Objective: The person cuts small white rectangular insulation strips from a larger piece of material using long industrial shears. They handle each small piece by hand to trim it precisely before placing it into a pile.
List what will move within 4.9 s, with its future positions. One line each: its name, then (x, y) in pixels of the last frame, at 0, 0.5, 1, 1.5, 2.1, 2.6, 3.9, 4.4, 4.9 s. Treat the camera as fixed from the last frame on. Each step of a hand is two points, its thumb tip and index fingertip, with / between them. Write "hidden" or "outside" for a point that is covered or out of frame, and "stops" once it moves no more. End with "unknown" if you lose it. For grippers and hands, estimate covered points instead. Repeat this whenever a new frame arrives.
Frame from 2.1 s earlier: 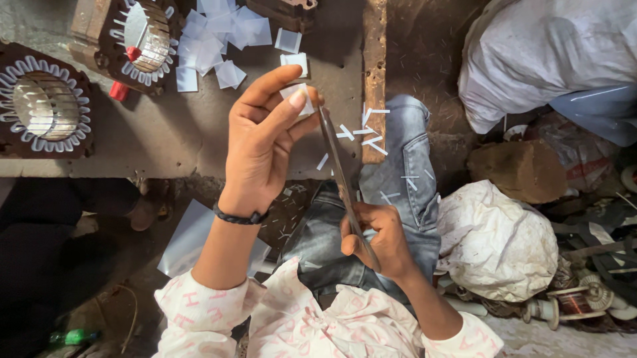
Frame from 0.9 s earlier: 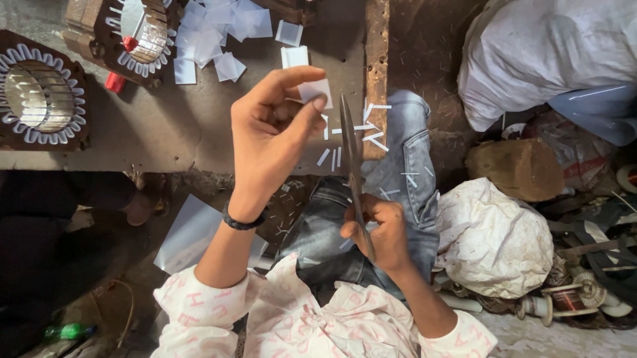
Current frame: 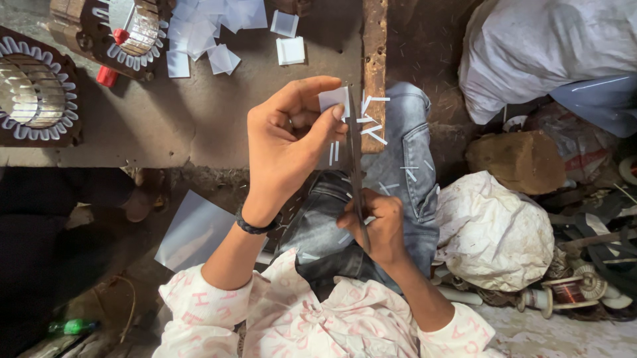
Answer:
long metal shears: (357, 173) (357, 173) (355, 173) (355, 174) (362, 170) (367, 165) (366, 164) (358, 171) (351, 180)
translucent white insulation piece: (333, 101) (333, 105) (330, 104) (329, 104) (247, 50) (240, 57) stops
white folded insulation piece: (291, 51) (291, 51) (291, 51) (291, 51) (291, 51) (299, 90) (292, 70) (311, 104) (308, 98)
left hand: (338, 109)/(336, 84) (338, 114)/(335, 89) (337, 111)/(333, 87) (336, 109)/(334, 87) (250, 40)/(244, 21) (316, 126)/(299, 98) (301, 90)/(299, 85) (303, 108)/(315, 68) (299, 97)/(306, 79)
right hand: (336, 215)/(350, 214) (331, 219)/(353, 214) (336, 216)/(353, 215) (337, 215)/(352, 217) (348, 207)/(350, 215) (350, 203)/(356, 213) (349, 204)/(354, 210) (339, 218)/(356, 217) (341, 243)/(352, 229)

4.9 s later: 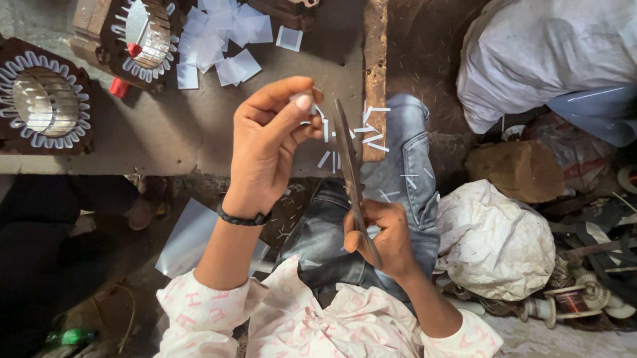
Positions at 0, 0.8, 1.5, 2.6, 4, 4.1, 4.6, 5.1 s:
long metal shears: (351, 184) (346, 186) (353, 182) (344, 180) (350, 178) (350, 178) (349, 175) (369, 170)
white folded insulation piece: (310, 103) (315, 110) (308, 101) (316, 104) (324, 106) (323, 106) (321, 104) (323, 133)
left hand: (300, 102)/(307, 85) (321, 114)/(324, 91) (297, 99)/(308, 84) (308, 102)/(310, 89) (329, 116)/(324, 91) (329, 117)/(324, 93) (325, 114)/(321, 89) (340, 172)/(322, 136)
right hand: (342, 246)/(352, 233) (337, 244)/(349, 235) (345, 241)/(353, 232) (333, 222)/(346, 231) (334, 221)/(352, 219) (333, 220)/(351, 218) (342, 218)/(345, 220) (348, 209)/(354, 217)

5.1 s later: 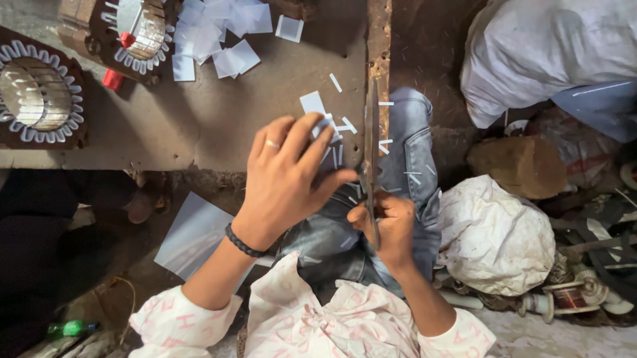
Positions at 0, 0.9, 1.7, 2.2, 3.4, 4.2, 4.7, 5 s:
long metal shears: (372, 167) (365, 161) (366, 164) (356, 177) (349, 179) stops
white folded insulation piece: (326, 129) (316, 157) (256, 66) (222, 75) stops
translucent white insulation piece: (313, 103) (310, 135) (311, 120) (313, 110) (322, 103) (304, 98) (326, 111) (325, 111)
left hand: (343, 169)/(326, 133) (306, 143)/(310, 137) (252, 70)/(259, 56) (306, 109)/(314, 89) (322, 100)/(325, 84) (305, 95)/(308, 75) (329, 113)/(331, 88) (332, 111)/(334, 95)
right hand: (350, 206)/(356, 214) (349, 202)/(355, 210) (350, 205)/(355, 213) (340, 234)/(352, 227) (335, 226)/(352, 229) (341, 246)/(350, 232) (343, 245)/(354, 233) (335, 225)/(346, 230)

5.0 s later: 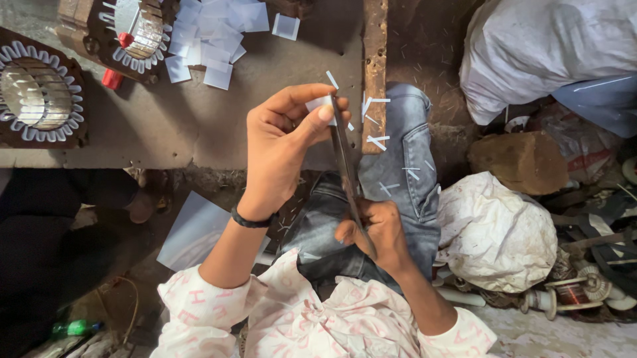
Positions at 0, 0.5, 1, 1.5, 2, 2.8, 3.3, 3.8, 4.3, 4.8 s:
long metal shears: (346, 179) (356, 173) (355, 172) (356, 171) (355, 170) (373, 165) (364, 167) (345, 182) (343, 184) (352, 179)
translucent white insulation piece: (320, 109) (312, 87) (328, 102) (331, 105) (301, 81) hidden hidden hidden hidden hidden
insulation square with folded edges: (286, 27) (286, 27) (286, 27) (286, 27) (286, 27) (322, 138) (300, 154) (305, 104) (303, 94) (325, 112)
left hand: (328, 109)/(329, 94) (318, 92)/(314, 67) (338, 109)/(333, 86) (341, 111)/(337, 89) (305, 91)/(302, 64) (326, 174)/(317, 143) (306, 156)/(295, 127) (304, 100)/(308, 84) (300, 93)/(304, 67) (332, 110)/(335, 90)
right hand: (333, 224)/(344, 228) (340, 225)/(352, 216) (333, 221)/(350, 213) (340, 216)/(353, 217) (339, 213)/(355, 220) (353, 204)/(358, 214) (346, 209)/(354, 218) (337, 240)/(350, 230) (339, 245)/(350, 232) (336, 227)/(352, 229)

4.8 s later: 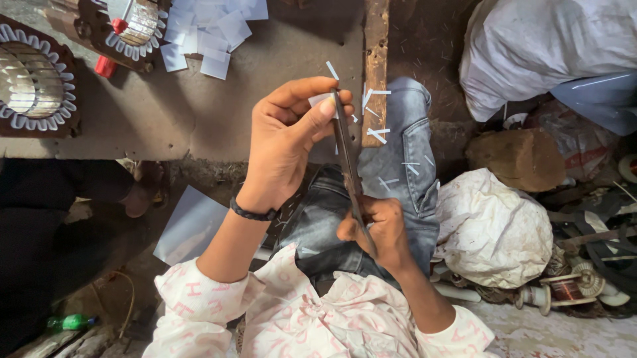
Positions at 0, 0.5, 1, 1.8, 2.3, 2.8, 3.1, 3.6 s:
insulation square with folded edges: (323, 105) (305, 86) (306, 85) (332, 109) (330, 89) (341, 98) (342, 100) (331, 102)
left hand: (331, 104)/(334, 82) (302, 83)/(309, 68) (304, 87)/(308, 66) (329, 100)/(324, 97) (333, 96)/(329, 67) (345, 108)/(343, 82) (346, 108)/(344, 85) (336, 109)/(334, 88)
right hand: (334, 223)/(350, 225) (346, 229)/(354, 223) (340, 241)/(350, 230) (340, 224)/(352, 223) (333, 221)/(353, 217) (341, 213)/(353, 212) (341, 215)/(353, 213) (343, 213)/(353, 217)

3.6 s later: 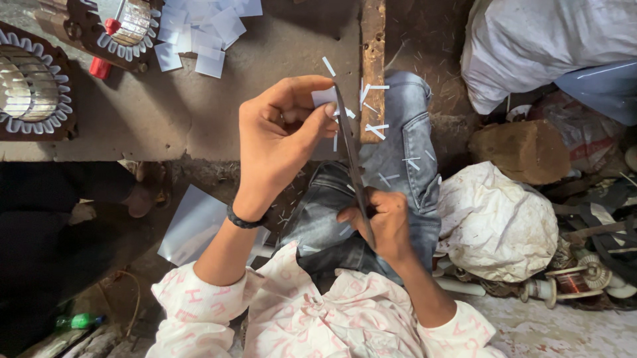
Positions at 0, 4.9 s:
long metal shears: (353, 167) (362, 155)
right hand: (341, 210)/(351, 215) (342, 192)/(350, 203)

